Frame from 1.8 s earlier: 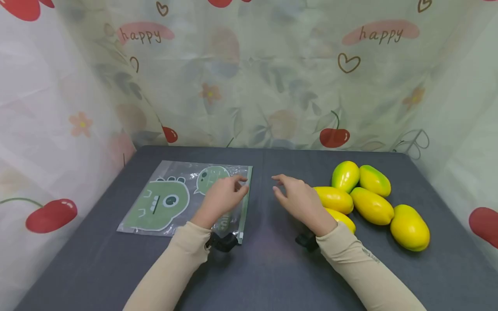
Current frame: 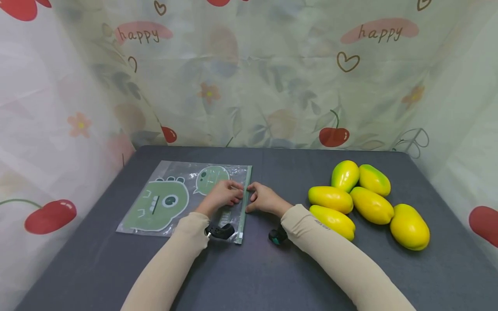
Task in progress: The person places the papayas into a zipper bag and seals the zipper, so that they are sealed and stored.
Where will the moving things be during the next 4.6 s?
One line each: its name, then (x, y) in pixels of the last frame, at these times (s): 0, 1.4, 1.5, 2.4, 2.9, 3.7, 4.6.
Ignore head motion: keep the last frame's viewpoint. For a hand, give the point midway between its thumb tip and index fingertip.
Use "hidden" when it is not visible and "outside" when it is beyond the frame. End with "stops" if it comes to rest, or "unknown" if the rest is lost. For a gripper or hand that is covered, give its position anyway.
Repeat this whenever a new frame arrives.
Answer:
left hand: (243, 190) (240, 190) (239, 187) (224, 162) (221, 160) (232, 171) (237, 176)

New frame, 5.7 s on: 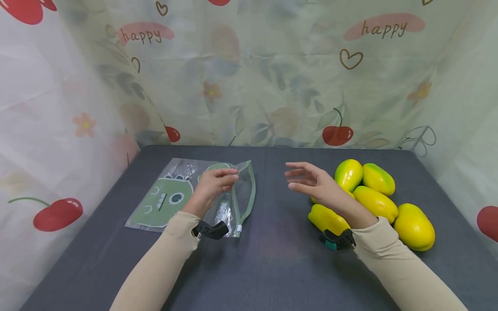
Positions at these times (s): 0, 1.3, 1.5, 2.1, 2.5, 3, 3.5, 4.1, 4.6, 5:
yellow papaya: (331, 221) (331, 221) (331, 221) (335, 222) (334, 226) (331, 231) (327, 224) (306, 206) (281, 207) (272, 208)
right hand: (286, 174) (321, 189) (325, 194) (329, 207) (327, 214) (325, 222) (321, 216) (303, 201) (279, 203) (267, 202)

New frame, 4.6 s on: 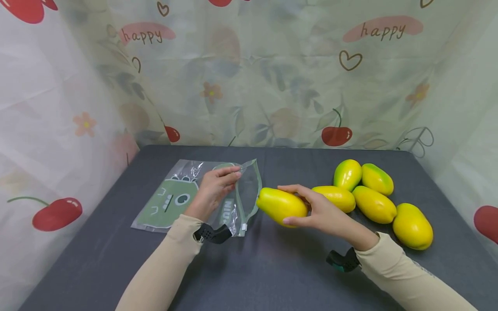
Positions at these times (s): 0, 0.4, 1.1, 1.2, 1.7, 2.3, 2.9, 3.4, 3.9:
yellow papaya: (282, 206) (272, 207) (262, 202) (261, 202) (257, 200) (248, 203) (240, 204) (237, 204) (236, 204)
right hand: (279, 202) (268, 202) (258, 198) (257, 198) (259, 197) (256, 197) (254, 200) (253, 204) (253, 205)

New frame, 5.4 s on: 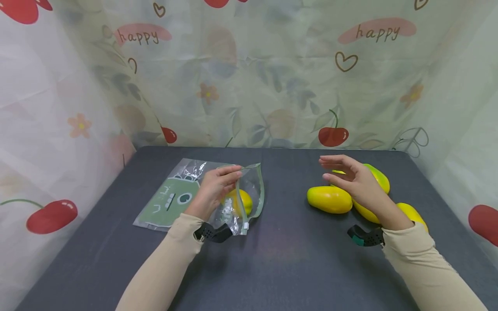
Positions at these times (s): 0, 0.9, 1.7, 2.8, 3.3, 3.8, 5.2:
yellow papaya: (329, 200) (329, 200) (325, 203) (320, 197) (315, 186) (303, 189) (267, 205)
right hand: (320, 167) (327, 185) (321, 195) (317, 191) (313, 182) (302, 184) (265, 201)

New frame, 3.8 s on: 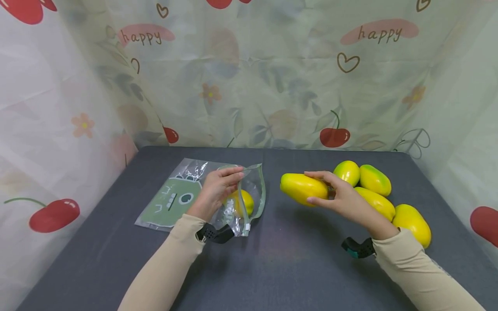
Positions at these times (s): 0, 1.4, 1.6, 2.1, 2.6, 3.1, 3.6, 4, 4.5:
yellow papaya: (237, 204) (237, 204) (237, 204) (224, 203) (221, 205) (217, 205) (214, 203) (210, 202) (208, 200)
yellow papaya: (304, 189) (268, 205) (265, 207) (260, 208) (253, 206) (247, 207) (244, 206) (240, 208) (238, 209)
right hand: (304, 185) (267, 201) (264, 203) (259, 204) (257, 200) (258, 201) (256, 201) (255, 204) (255, 208)

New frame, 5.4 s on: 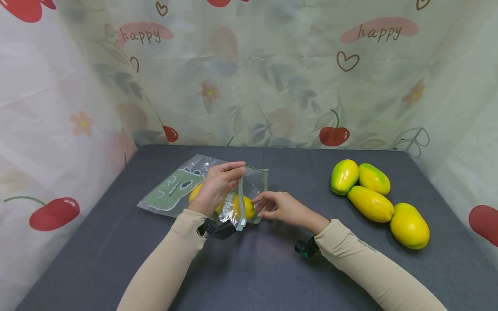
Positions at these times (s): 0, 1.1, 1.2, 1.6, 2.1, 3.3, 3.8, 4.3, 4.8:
plump yellow papaya: (409, 226) (409, 226) (409, 226) (409, 226) (409, 226) (409, 226) (408, 227) (410, 226) (416, 215)
right hand: (254, 208) (306, 189) (315, 185) (350, 175) (380, 179) (407, 208) (404, 210) (406, 211) (412, 203)

